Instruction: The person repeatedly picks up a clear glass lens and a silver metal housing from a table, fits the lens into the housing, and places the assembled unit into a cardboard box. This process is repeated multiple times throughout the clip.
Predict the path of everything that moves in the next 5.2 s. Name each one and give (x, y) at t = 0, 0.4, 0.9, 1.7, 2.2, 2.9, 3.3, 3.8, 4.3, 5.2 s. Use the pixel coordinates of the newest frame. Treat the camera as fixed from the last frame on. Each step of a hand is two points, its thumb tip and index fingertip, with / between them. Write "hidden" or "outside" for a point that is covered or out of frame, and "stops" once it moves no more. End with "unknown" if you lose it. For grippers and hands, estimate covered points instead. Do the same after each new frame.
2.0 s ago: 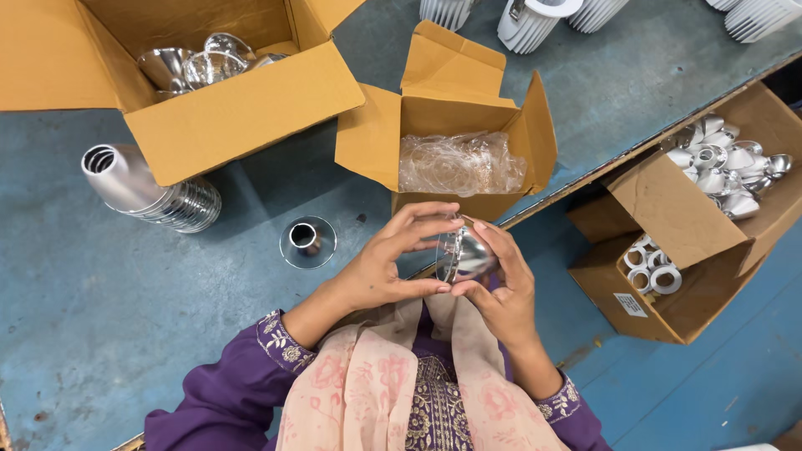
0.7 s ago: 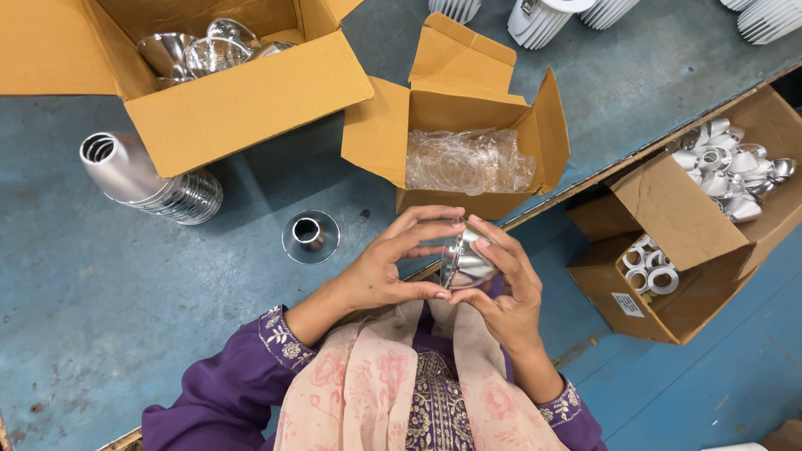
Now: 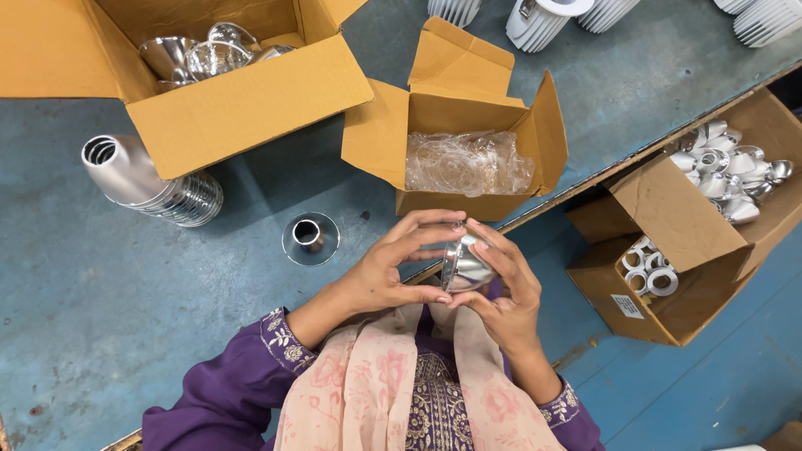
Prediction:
silver reflector housing: (469, 262) (450, 256) (461, 255) (431, 252) (438, 260) (150, 39) (193, 56) stops
clear glass lens: (450, 261) (449, 256) (460, 265) (430, 265) (437, 268) hidden hidden hidden hidden hidden
silver reflector housing: (309, 237) (309, 237) (309, 237) (309, 237) (309, 237) (309, 237) (309, 237) (347, 209) (471, 256) (486, 288)
left hand: (445, 304)/(462, 234) (448, 294)/(472, 255) (448, 272)/(450, 224) (433, 266)/(439, 233) (436, 263)/(442, 237) (201, 68)/(175, 27) (310, 261)/(309, 198) (328, 221)/(341, 179) (441, 229)/(480, 251) (450, 187)/(462, 129)
right hand: (443, 303)/(473, 242) (447, 293)/(471, 229) (467, 271)/(486, 242) (461, 274)/(466, 257) (459, 278)/(466, 259) (452, 290)/(446, 274) (453, 288)/(447, 276) (443, 280)/(441, 268) (466, 310)/(492, 220) (474, 326)/(517, 262)

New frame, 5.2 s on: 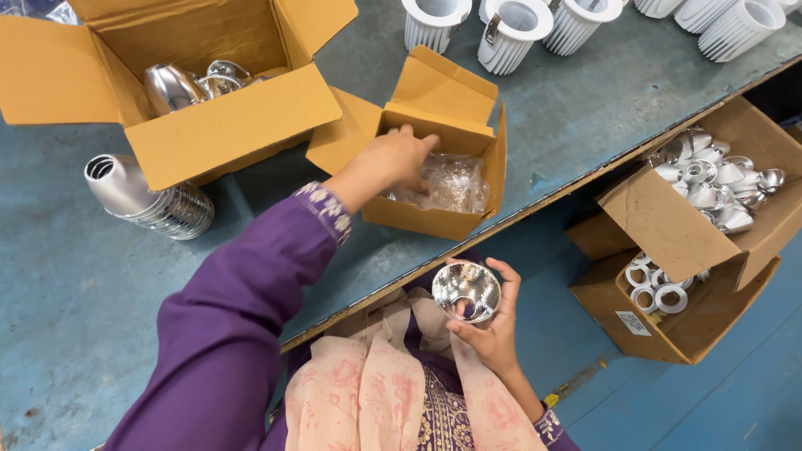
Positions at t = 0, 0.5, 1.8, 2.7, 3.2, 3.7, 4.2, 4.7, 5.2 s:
silver reflector housing: (466, 292) (429, 301) (446, 284) (448, 274) (448, 274) (447, 274) (442, 275) (428, 266) (454, 268)
clear glass lens: hidden (404, 248) (430, 277) (434, 268) (433, 268) (433, 269) (430, 272) (426, 263) (452, 267)
left hand: (424, 197)/(432, 143) (396, 280)/(410, 198) (425, 316)/(452, 250) (428, 313)/(452, 255) (428, 315)/(453, 255) (428, 313)/(450, 255) (430, 315)/(449, 251) (425, 308)/(446, 249) (437, 298)/(433, 223)
right hand: (447, 323)/(487, 261) (413, 342)/(448, 247) (433, 322)/(464, 255) (455, 304)/(469, 251) (454, 304)/(469, 251) (455, 303)/(467, 252) (456, 299)/(461, 253) (461, 294)/(449, 246) (454, 273)/(465, 233)

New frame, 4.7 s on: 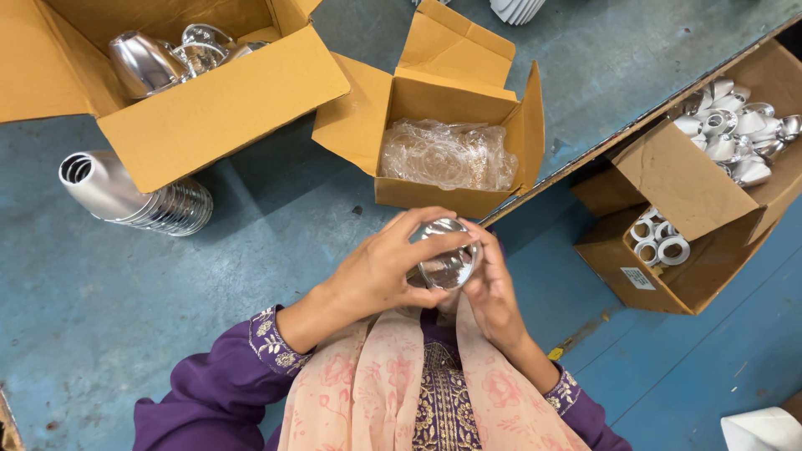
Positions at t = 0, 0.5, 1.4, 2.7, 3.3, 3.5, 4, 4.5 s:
silver reflector housing: (447, 254) (477, 254) (471, 260) (431, 256) (237, 100) (170, 47) stops
clear glass lens: (447, 254) (477, 256) (472, 272) (432, 259) (237, 100) (170, 46) stops
whitish silver reflector housing: (100, 184) (100, 184) (100, 184) (100, 184) (100, 184) (95, 184) (80, 184) outside
left hand: (444, 299)/(468, 238) (458, 289)/(451, 206) (457, 278)/(469, 229) (427, 252)/(437, 236) (186, 38)/(170, 9) (58, 92)/(10, 51) (138, 198)/(27, 165) outside
right hand: (484, 286)/(467, 229) (475, 261)/(485, 214) (485, 275)/(484, 263) (454, 271)/(459, 251) (450, 277)/(443, 257) (457, 270)/(449, 253) (444, 266)/(435, 255) (454, 272)/(444, 261)

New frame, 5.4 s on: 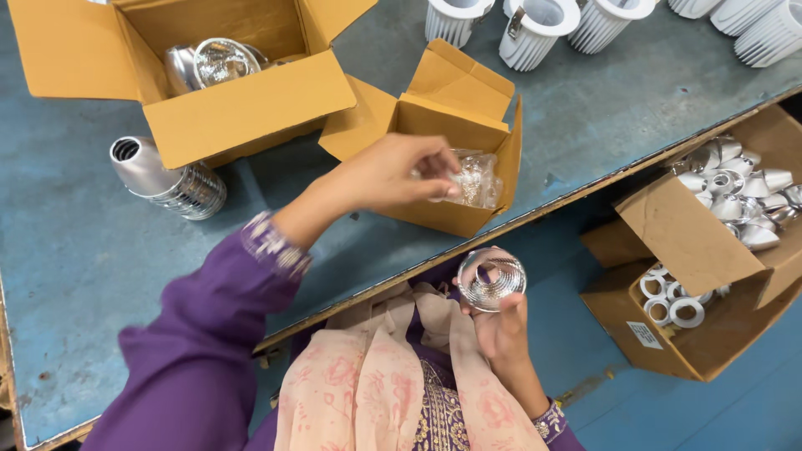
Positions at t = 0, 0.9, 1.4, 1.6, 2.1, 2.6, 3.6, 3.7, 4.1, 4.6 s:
whitish silver reflector housing: (491, 279) (468, 277) (421, 317) (421, 312) (479, 309) (488, 253) stops
clear glass lens: hidden (450, 140) (423, 223) (432, 234) (446, 269) (449, 242) (471, 241) (472, 244) stops
left hand: (450, 195)/(448, 176) (463, 173)/(472, 125) (395, 195)/(439, 186) (400, 210)/(443, 199) (425, 268)/(454, 243) (449, 269)/(469, 207) (467, 271)/(487, 207) (468, 273)/(489, 210) (467, 277)/(491, 215) (468, 277)/(491, 216)
right hand: (523, 298)/(489, 255) (510, 278)/(479, 261) (459, 326)/(419, 271) (458, 322)/(416, 280) (530, 297)/(459, 281) (530, 268)/(509, 226) (472, 281)/(515, 239) (469, 283)/(514, 241) stops

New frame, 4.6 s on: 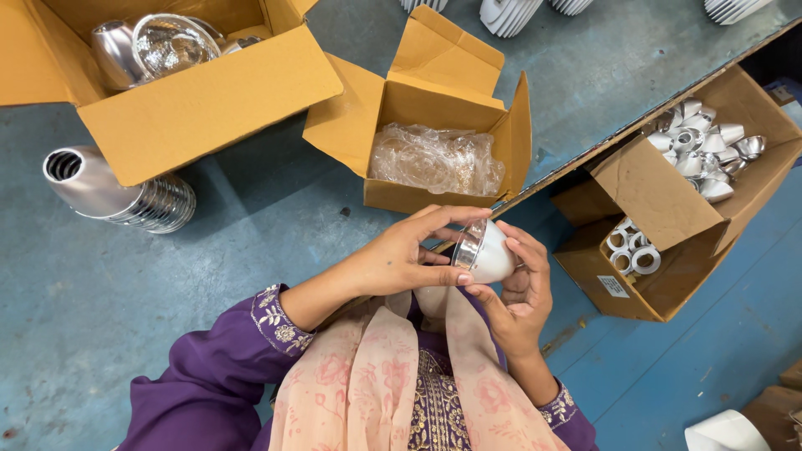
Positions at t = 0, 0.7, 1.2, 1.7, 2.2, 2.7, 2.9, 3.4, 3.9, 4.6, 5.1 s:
whitish silver reflector housing: (487, 252) (483, 249) (473, 247) (473, 256) (468, 258) (453, 245) (456, 247) (403, 182) (83, 77) (87, 53) (87, 53)
clear glass lens: (469, 248) (465, 245) (473, 247) (469, 267) (467, 276) (453, 261) (455, 263) (412, 201) (84, 74) (86, 51) (86, 51)
stack of silver reflector housings: (123, 192) (123, 192) (123, 192) (123, 192) (123, 192) (123, 192) (123, 192) (123, 192) (123, 192) (91, 207) (197, 239)
silver reflector housing: (86, 182) (86, 182) (86, 182) (86, 182) (86, 182) (86, 182) (86, 182) (86, 182) (76, 186) (64, 192) (194, 225)
left hand: (468, 281)/(486, 212) (463, 280)/(483, 212) (468, 278)/(485, 219) (462, 268)/(468, 234) (475, 285)/(473, 231) (461, 262)/(473, 233) (463, 265)/(472, 235) (408, 203)/(409, 170) (69, 79)/(29, 29) (108, 212)/outside (224, 247)/(175, 203)
right hand: (468, 287)/(509, 241) (467, 284)/(502, 238) (479, 252)/(497, 229) (478, 273)/(497, 252) (493, 275)/(495, 258) (483, 270)/(486, 249) (479, 274)/(486, 254) (476, 281)/(475, 250) (443, 278)/(440, 260) (435, 277)/(431, 264) (428, 276)/(422, 265)

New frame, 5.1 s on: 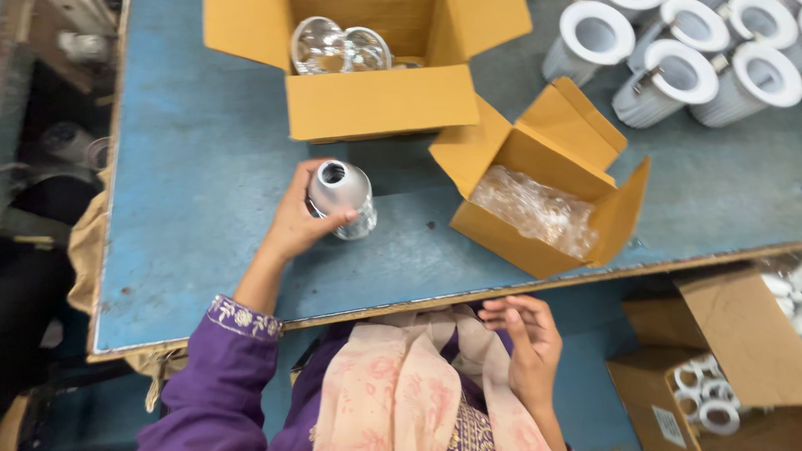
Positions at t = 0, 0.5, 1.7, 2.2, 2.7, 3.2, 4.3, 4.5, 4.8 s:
stack of silver reflector housings: (342, 199) (450, 226) (444, 219) stops
silver reflector housing: (338, 188) (455, 220) (546, 339) (545, 357) (551, 353) (552, 350) (501, 317) (500, 316) (492, 310)
stack of clear glass lenses: hidden hidden hidden hidden hidden (545, 232) (385, 257) (387, 250) (387, 250)
clear glass lens: hidden hidden hidden hidden hidden hidden hidden (377, 240) (453, 291)
small cardboard box with plastic wrap: (536, 200) (536, 200) (536, 200) (537, 195) (531, 204) (554, 209) stops
left hand: (354, 214)/(333, 166) (456, 263)/(453, 186) (460, 192)/(462, 143) (536, 230)/(562, 192) (523, 246)/(560, 212) (514, 266)/(562, 208) (384, 290)/(406, 234) (386, 275)/(399, 216) (433, 319)/(473, 266)
right hand: (511, 312)/(507, 300) (471, 273)/(509, 230) (579, 342)/(551, 322) (582, 356)/(551, 336) (587, 356)/(560, 336) (588, 353)/(561, 333) (539, 311)/(503, 286) (537, 310)/(501, 285) (534, 318)/(498, 289)

